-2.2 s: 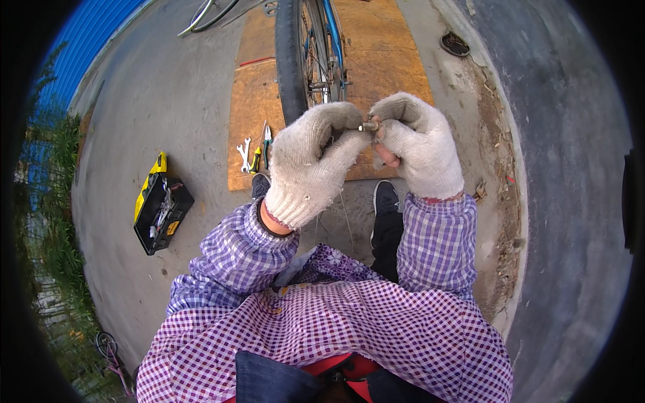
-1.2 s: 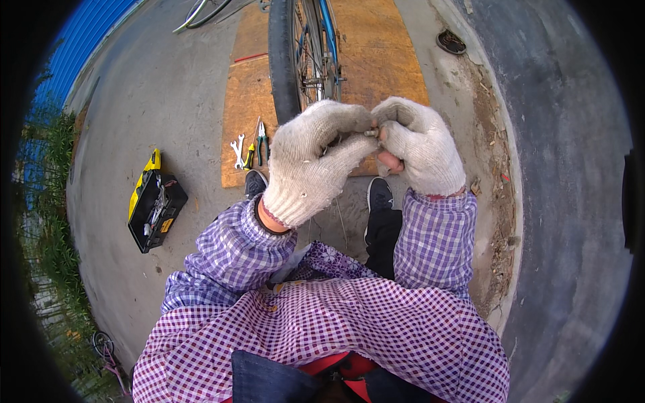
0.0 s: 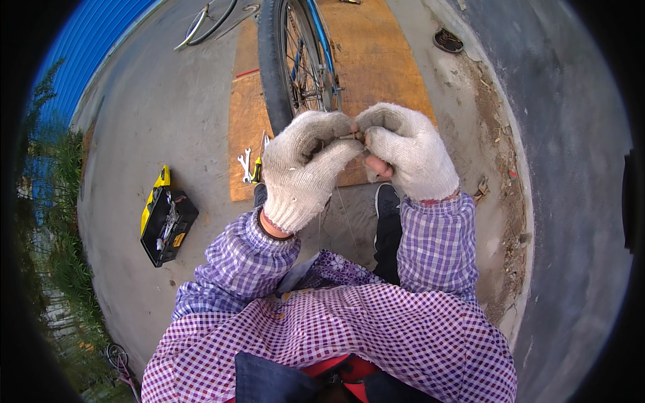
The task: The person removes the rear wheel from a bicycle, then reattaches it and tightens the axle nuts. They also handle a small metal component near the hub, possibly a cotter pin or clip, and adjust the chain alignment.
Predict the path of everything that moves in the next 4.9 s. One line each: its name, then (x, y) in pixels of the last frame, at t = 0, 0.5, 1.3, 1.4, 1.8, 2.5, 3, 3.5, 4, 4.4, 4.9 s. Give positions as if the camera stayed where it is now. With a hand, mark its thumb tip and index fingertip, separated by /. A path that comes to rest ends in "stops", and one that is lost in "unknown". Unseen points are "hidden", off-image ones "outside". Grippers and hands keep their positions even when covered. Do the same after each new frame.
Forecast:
small metal bolt with nut: (354, 136) (369, 124) (348, 119) (347, 120) (342, 124) (338, 123) (337, 122) (345, 126) (336, 129) (336, 134) (336, 140)
left hand: (354, 147)/(347, 127) (369, 132)/(363, 112) (341, 127)/(335, 108) (339, 127)/(334, 108) (336, 130)/(330, 109) (334, 132)/(328, 109) (331, 131)/(327, 110) (337, 130)/(334, 115) (327, 136)/(325, 124) (332, 147)/(327, 130) (333, 149)/(326, 133)
right hand: (368, 129)/(353, 135) (386, 114)/(372, 127) (362, 110)/(351, 117) (360, 111)/(350, 117) (355, 114)/(346, 121) (349, 116)/(340, 122) (349, 113)/(342, 122) (353, 115)/(346, 125) (344, 125)/(337, 132) (341, 131)/(334, 140) (342, 130)/(329, 139)

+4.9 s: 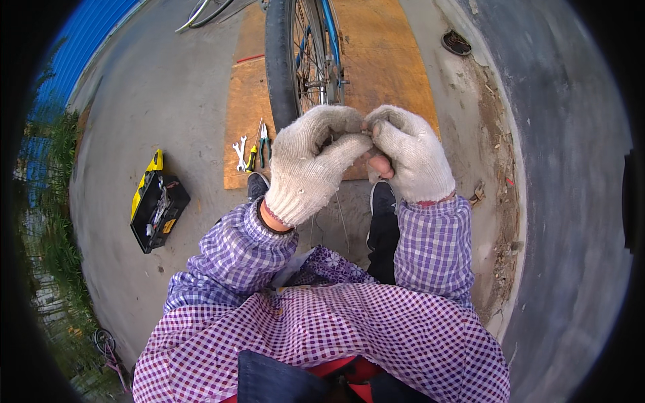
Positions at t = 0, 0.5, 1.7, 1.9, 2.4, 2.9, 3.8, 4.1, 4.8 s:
small metal bolt with nut: (366, 133) (376, 131) (385, 141) (385, 141) (382, 146) (385, 142) (381, 139) (382, 142) (383, 148)
left hand: (363, 142)/(355, 124) (367, 137)/(362, 122) (375, 147)/(374, 130) (373, 147)/(374, 129) (381, 155)/(373, 134) (375, 149)/(372, 129) (370, 142)/(370, 128) (373, 143)/(372, 130) (374, 147)/(373, 135)
right hand: (374, 123)/(357, 131) (382, 119)/(369, 129) (388, 138)/(382, 137) (388, 141)/(382, 136) (385, 141)/(378, 137) (390, 134)/(380, 133) (387, 131)/(383, 126) stops

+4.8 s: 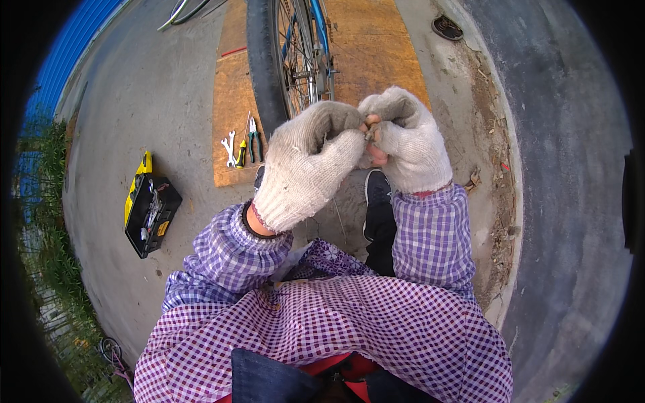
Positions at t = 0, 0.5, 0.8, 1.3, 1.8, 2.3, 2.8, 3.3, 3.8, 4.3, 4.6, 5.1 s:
left hand: (359, 135)/(358, 122) (357, 130)/(359, 125) (359, 132)/(356, 109) (356, 141)/(356, 118) (358, 138)/(353, 119) (358, 138)/(351, 117) (355, 136)/(349, 113) (358, 137)/(356, 118) (352, 137)/(349, 114) (356, 141)/(355, 123) (356, 146)/(351, 130) (350, 149)/(349, 137)
right hand: (371, 121)/(367, 114) (373, 118)/(367, 119) (375, 112)/(369, 115) (368, 117)/(363, 122) (366, 116)/(356, 125) (368, 120)/(363, 128) (370, 116)/(363, 126) (365, 118)/(359, 127) (367, 117)/(359, 127) (370, 117)/(358, 131) (366, 128)/(354, 139) (360, 136)/(355, 138)

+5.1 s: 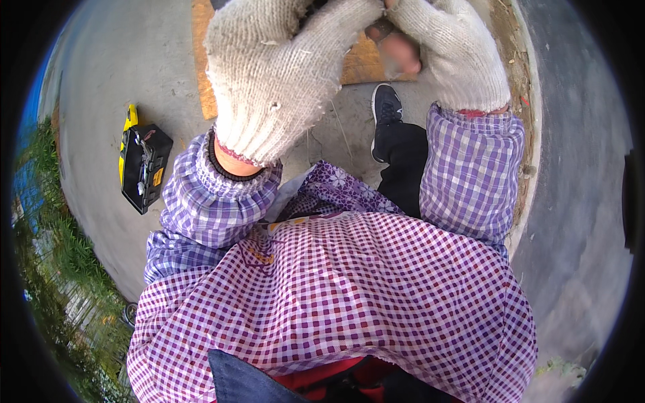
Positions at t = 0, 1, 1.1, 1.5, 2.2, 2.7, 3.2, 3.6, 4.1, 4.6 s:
left hand: (360, 7)/outside outside outside outside outside (340, 19)/(324, 6) (324, 15)/(311, 1) (321, 7)/outside (275, 3)/outside (256, 43)/(249, 26)
right hand: outside/(366, 2) outside outside outside outside (344, 38)/(331, 34) (370, 47)/(366, 19) (352, 37)/(358, 6) (293, 25)/(284, 23) (300, 20)/(299, 18)

